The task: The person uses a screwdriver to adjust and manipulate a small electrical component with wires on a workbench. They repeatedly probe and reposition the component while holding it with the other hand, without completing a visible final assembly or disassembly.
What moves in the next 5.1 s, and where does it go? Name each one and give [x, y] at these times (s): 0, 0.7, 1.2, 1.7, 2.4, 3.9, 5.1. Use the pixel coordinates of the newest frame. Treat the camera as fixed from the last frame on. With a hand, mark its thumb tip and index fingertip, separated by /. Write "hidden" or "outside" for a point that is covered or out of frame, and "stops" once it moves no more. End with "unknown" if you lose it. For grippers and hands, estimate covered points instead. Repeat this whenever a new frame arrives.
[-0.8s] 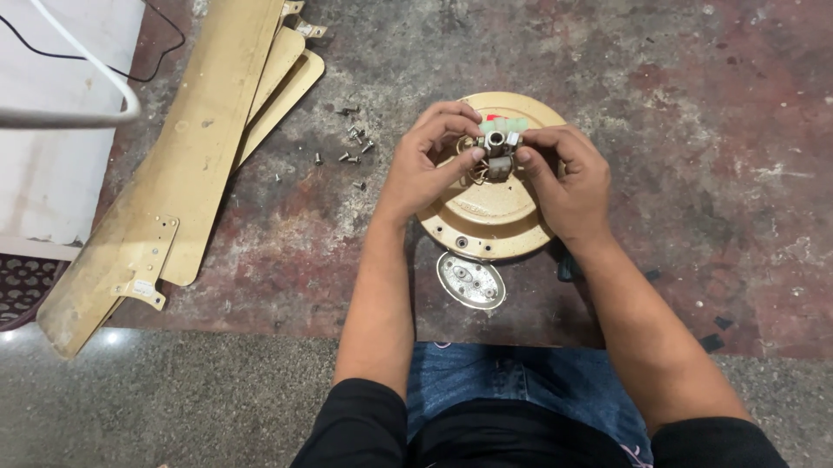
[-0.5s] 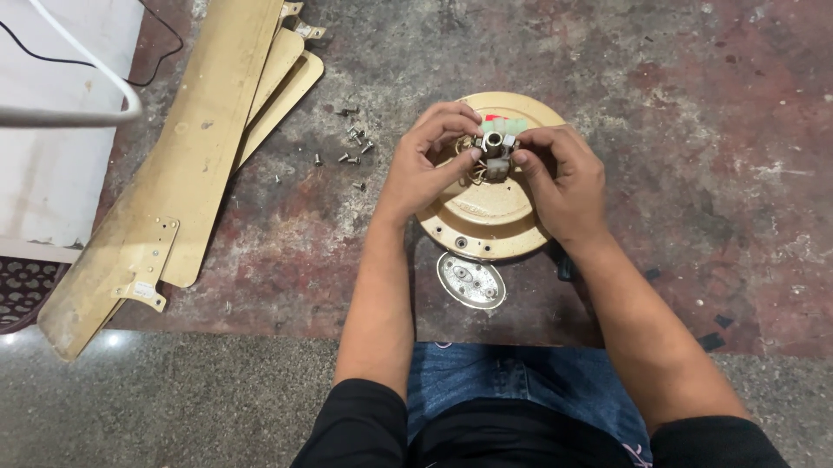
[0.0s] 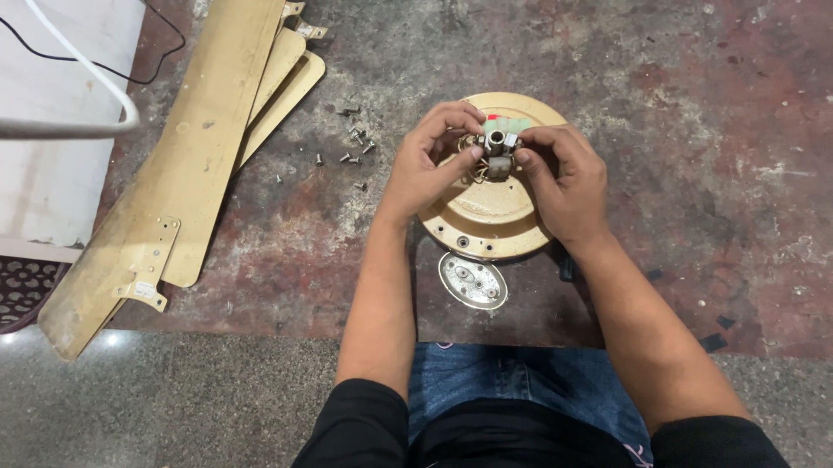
left hand: [480, 155]/[478, 135] [479, 150]/[475, 111] [479, 152]/[485, 134] [478, 152]/[479, 125] [483, 152]/[487, 133] [479, 148]/[479, 126] [481, 148]/[483, 134]

